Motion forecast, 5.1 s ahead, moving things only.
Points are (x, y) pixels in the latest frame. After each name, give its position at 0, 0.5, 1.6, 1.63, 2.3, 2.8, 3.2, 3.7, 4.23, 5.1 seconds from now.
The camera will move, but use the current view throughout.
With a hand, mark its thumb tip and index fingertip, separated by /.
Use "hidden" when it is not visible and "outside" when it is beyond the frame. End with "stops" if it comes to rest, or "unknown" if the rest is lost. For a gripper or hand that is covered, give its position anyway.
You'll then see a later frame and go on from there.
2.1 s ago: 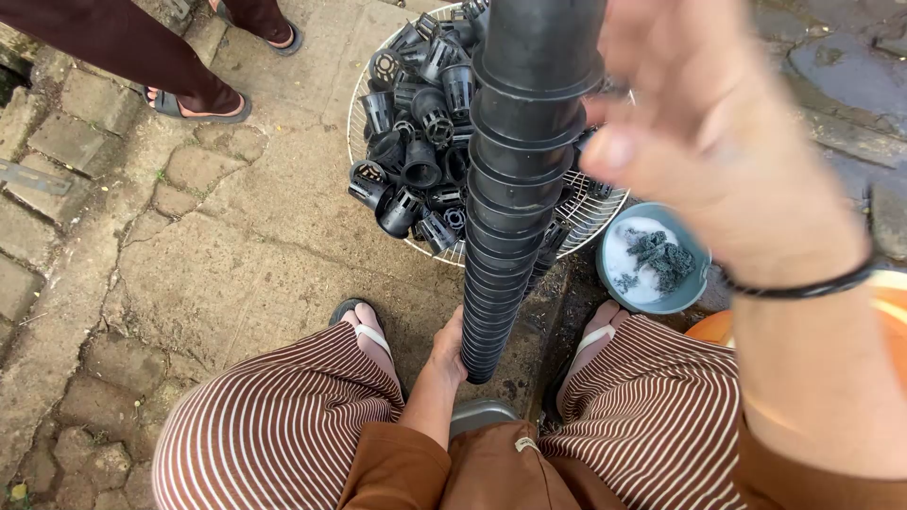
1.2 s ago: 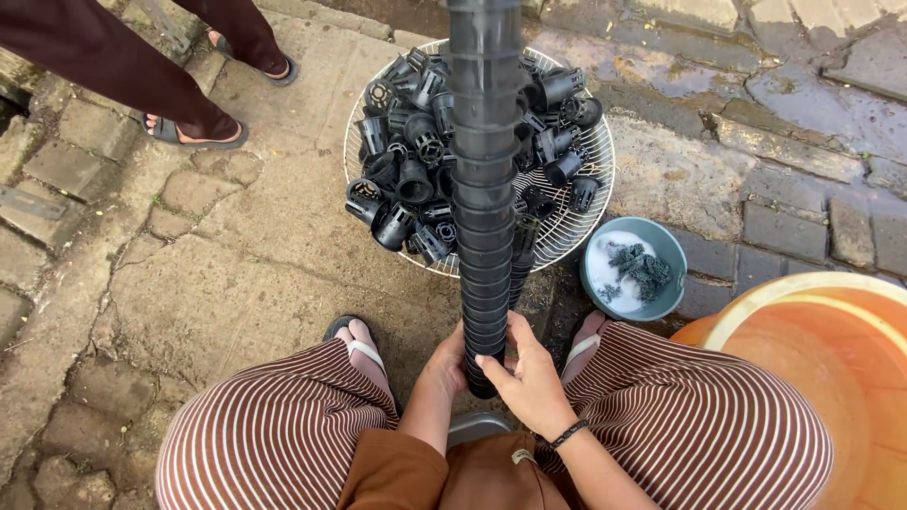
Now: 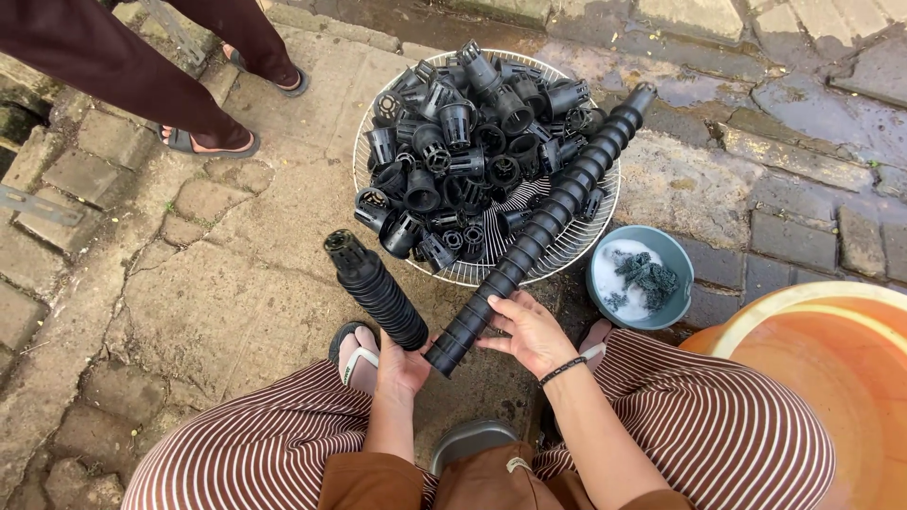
long stack of black net pots: (546, 229) (541, 230) (526, 224) stops
shorter stack of black net pots: (377, 290) (389, 262) (484, 155) (479, 155) (403, 122) (422, 142) (424, 159) (442, 182) (439, 179) (432, 191)
black plastic net pot: hidden hidden hidden hidden hidden (476, 157) (514, 66) (484, 107) (488, 121) (481, 140)
black plastic net pot: hidden hidden hidden hidden hidden hidden hidden hidden (519, 157) (531, 105)
left hand: (390, 313)/(410, 322) (359, 289)/(379, 290) (441, 211)/(458, 218) (441, 210)/(457, 208) (435, 200)/(424, 155) (421, 226)/(413, 189) (411, 242)/(402, 201) (408, 258)/(398, 213) (403, 256)/(396, 215) (395, 258)/(383, 214)
right hand: (494, 299)/(492, 291) (490, 287)/(504, 291) (510, 137)/(503, 104) (510, 134)/(504, 103) (491, 181)/(485, 156) (476, 178)/(475, 151) (528, 83)/(525, 64) (494, 128)/(486, 80) (527, 172)/(514, 153) (522, 118)/(517, 111)

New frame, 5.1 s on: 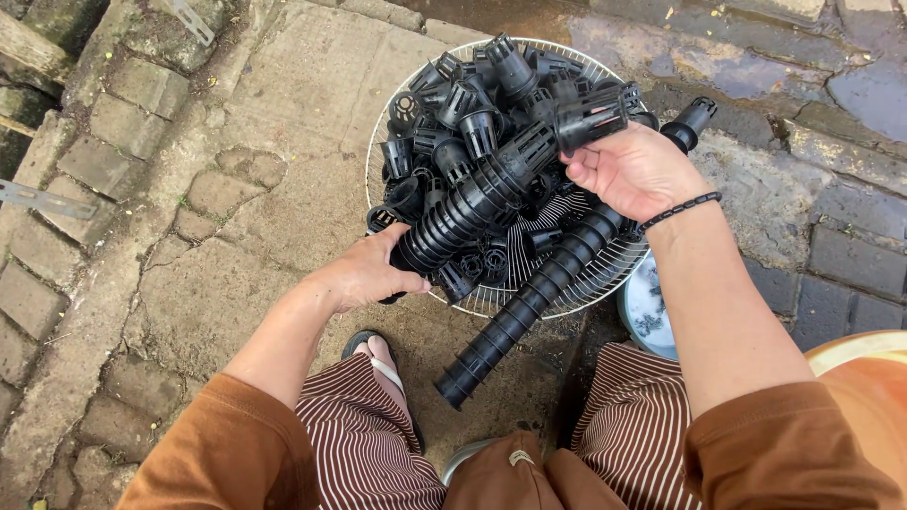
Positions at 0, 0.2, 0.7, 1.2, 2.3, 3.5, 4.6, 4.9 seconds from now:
shorter stack of black net pots: (468, 210) (473, 214) (478, 214) (467, 227) (443, 225) (421, 238) (425, 243) (434, 236)
black plastic net pot: (592, 118) (566, 143) (556, 150) (546, 175) hidden hidden hidden hidden
black plastic net pot: hidden hidden hidden hidden (540, 163) (494, 199) hidden hidden
black plastic net pot: hidden hidden hidden hidden hidden (523, 219) (507, 191) (522, 171)
left hand: (425, 289)/(411, 232) (424, 293)/(415, 235) (424, 294)/(414, 237) (413, 299)/(414, 247) (384, 299)/(385, 252) (361, 305)/(365, 248) (369, 317)/(370, 277) (386, 314)/(390, 271)
right hand: (580, 134)/(575, 125) (565, 147)/(557, 139) (580, 116)/(562, 126) (536, 199)/(533, 193) (570, 154)/(556, 137) (532, 241)/(528, 202) (519, 215)/(501, 174) (532, 180)/(517, 146)

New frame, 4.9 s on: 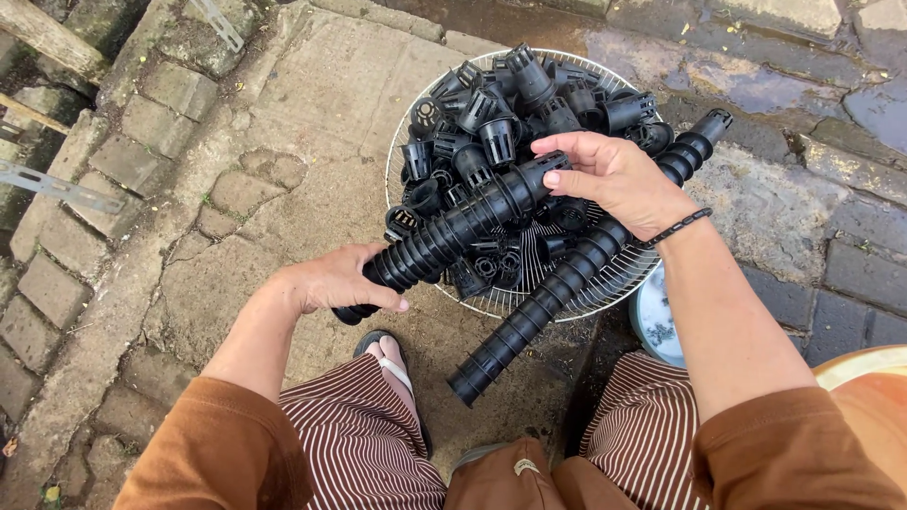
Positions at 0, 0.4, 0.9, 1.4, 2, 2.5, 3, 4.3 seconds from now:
shorter stack of black net pots: (451, 237) (464, 219) (444, 234) (409, 249) (403, 257) (413, 256) (418, 259) (402, 248)
black plastic net pot: (539, 176) (554, 137) (533, 158) (495, 195) (490, 209) (492, 214) hidden hidden
black plastic net pot: hidden hidden hidden hidden (497, 243) (534, 203) (510, 223) (496, 199)
left hand: (403, 311)/(406, 270) (430, 295)/(427, 268) (446, 265)/(430, 244) (468, 257)/(444, 189) (465, 263)/(444, 203) (463, 268)/(446, 206) (470, 274)/(460, 216) (454, 260)/(437, 206)
right hand: (548, 184)/(534, 151) (550, 144)/(540, 99) (529, 151)/(523, 130) (491, 183)/(486, 172) (502, 257)/(502, 228) (556, 204)/(541, 183) (534, 226)/(518, 202) (730, 101)/(755, 89)

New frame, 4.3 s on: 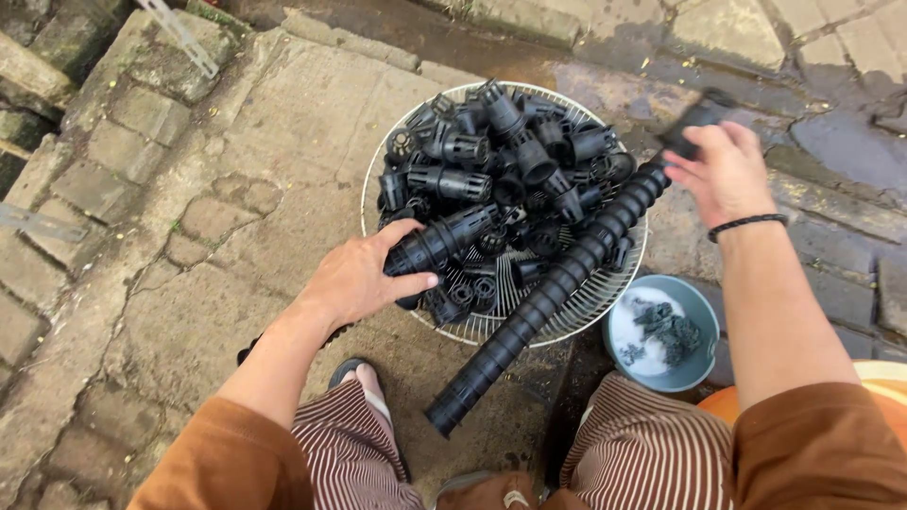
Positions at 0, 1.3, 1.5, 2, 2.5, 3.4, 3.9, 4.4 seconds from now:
shorter stack of black net pots: (383, 272) (453, 201) (447, 203) (435, 209) (399, 231) (413, 225) (466, 199) (466, 195)
black plastic net pot: (475, 224) (533, 159) (529, 158) (519, 154) (476, 168) (411, 90) (462, 65) (444, 46)
black plastic net pot: (697, 125) (666, 149) (667, 152) hidden hidden (701, 143) stops
black plastic net pot: (591, 143) (591, 143) (591, 143) (591, 143) (607, 172) (464, 293) (482, 299) (490, 318)
left hand: (434, 284)/(417, 230) (506, 216)/(471, 164) (499, 215)/(467, 162) (479, 220)/(451, 169) (446, 238)/(417, 188) (418, 145)/(421, 162) (448, 156)/(451, 160) (428, 264)/(501, 265)
right hand: (693, 131)/(716, 119) (669, 154)/(674, 143) (684, 145)/(687, 135) (629, 148)/(630, 109) (625, 188)/(629, 155) (494, 276)/(459, 259) (514, 283)/(483, 262) (523, 303)/(491, 271)

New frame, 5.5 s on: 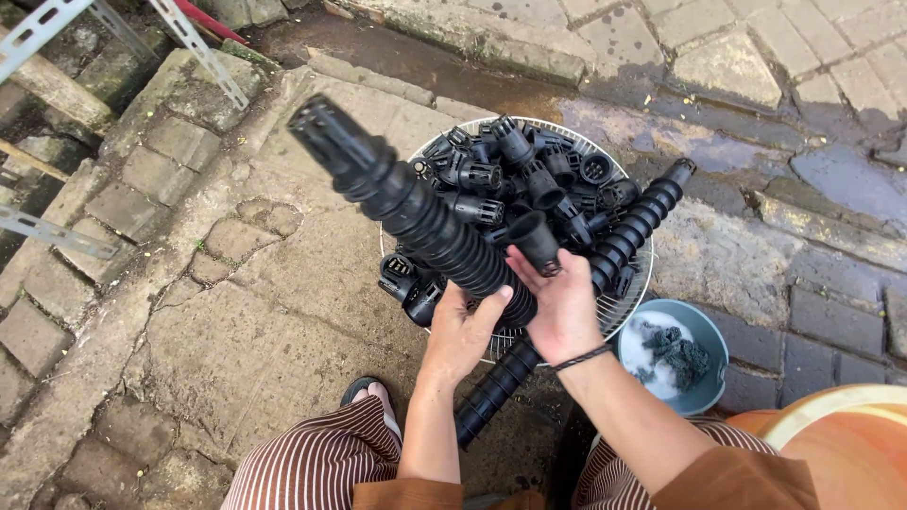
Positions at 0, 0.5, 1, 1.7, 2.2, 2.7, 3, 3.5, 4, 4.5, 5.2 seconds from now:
shorter stack of black net pots: (425, 224) (396, 195) (449, 188) (408, 184) (396, 189) (378, 192) (389, 195) (392, 194) (394, 186) (385, 186) (326, 203)
black plastic net pot: (326, 132) (308, 85) (420, 71) (369, 75) (346, 84) (322, 94) (341, 98) (350, 93) (351, 88) (332, 86) (251, 118)
black plastic net pot: (536, 241) (531, 223) (537, 269) (501, 258) (500, 249) (489, 258) (495, 267) (495, 269) (491, 269) (489, 271) (462, 274)
black plastic net pot: hidden hidden hidden (548, 182) (548, 182) (548, 182) (551, 186) (544, 201) (515, 231) (506, 245) (483, 253)
left hand: (506, 291)/(492, 265) (470, 284)/(465, 249) (525, 310)/(492, 255) (496, 298)/(472, 263) (493, 298)/(461, 258) (480, 292)/(450, 265) (482, 297)/(454, 274) (485, 300)/(457, 279) (485, 292)/(457, 270) (488, 290)/(458, 265) (453, 288)/(422, 264)
right hand: (564, 249)/(524, 246) (555, 225)/(538, 223) (522, 272)/(513, 233) (498, 261)/(491, 240) (507, 241)/(503, 225) (508, 248)/(501, 243) (547, 197)/(565, 175) (542, 220)/(569, 193) (522, 239)/(517, 208) (516, 261)/(509, 224) (543, 215)/(545, 197)

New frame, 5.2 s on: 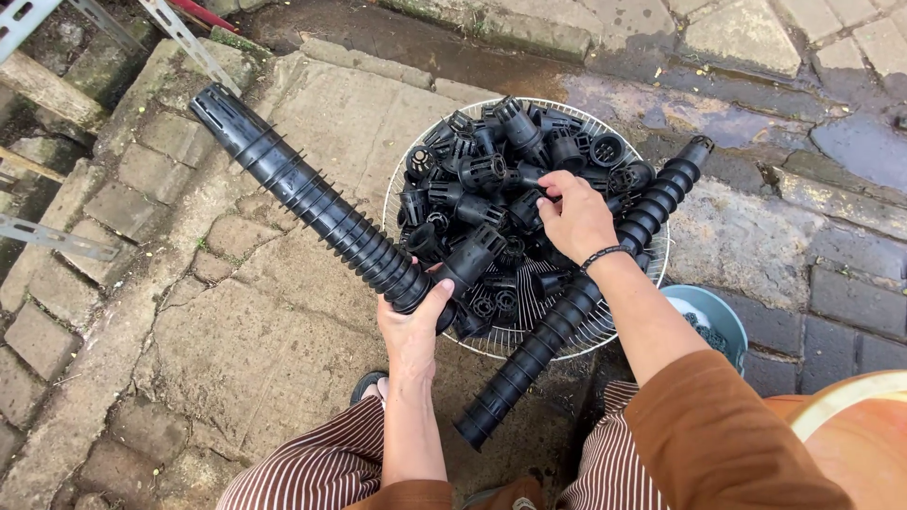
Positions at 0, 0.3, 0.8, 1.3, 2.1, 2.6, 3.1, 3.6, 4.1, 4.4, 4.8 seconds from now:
shorter stack of black net pots: (312, 201) (289, 211) (299, 205) (319, 197) (319, 200) (324, 198) (316, 195) (315, 196) (306, 196) (281, 208) (292, 210)
black plastic net pot: (225, 115) (190, 132) (209, 126) (239, 113) (238, 115) (247, 110) (235, 111) (230, 115) (220, 108) (188, 133) (203, 135)
black plastic net pot: (456, 272) (441, 267) (444, 267) (453, 274) (453, 273) (455, 273) (453, 270) (450, 268) (446, 268) (426, 270) (432, 273)
black plastic net pot: (479, 248) (460, 241) (463, 243) hidden hidden hidden hidden hidden hidden hidden hidden
black plastic net pot: hidden (513, 213) (508, 208) (491, 242) (489, 244) (492, 246) (490, 238) (487, 236) hidden hidden hidden
black plastic net pot: hidden hidden hidden hidden (525, 174) (535, 186) (553, 157) (529, 204) (503, 221) (476, 223) (480, 228)
left hand: (449, 286)/(416, 260) (430, 279)/(398, 263) (434, 279)/(402, 263) (444, 281)/(412, 260) (443, 282)/(411, 261) (444, 284)/(413, 261) (443, 278)/(409, 255) (442, 275)/(410, 256) (435, 277)/(403, 258) (417, 277)/(383, 262) (421, 281)/(391, 267)
right hand: (543, 203)/(544, 184) (503, 224)/(502, 194) (534, 195)/(515, 180) (521, 208)/(506, 190) (550, 205)/(543, 165) (544, 210)/(548, 181) (583, 158)/(569, 140) (559, 193)/(533, 176) (542, 182)/(526, 169) (540, 209)/(540, 196) (523, 227)/(523, 199)

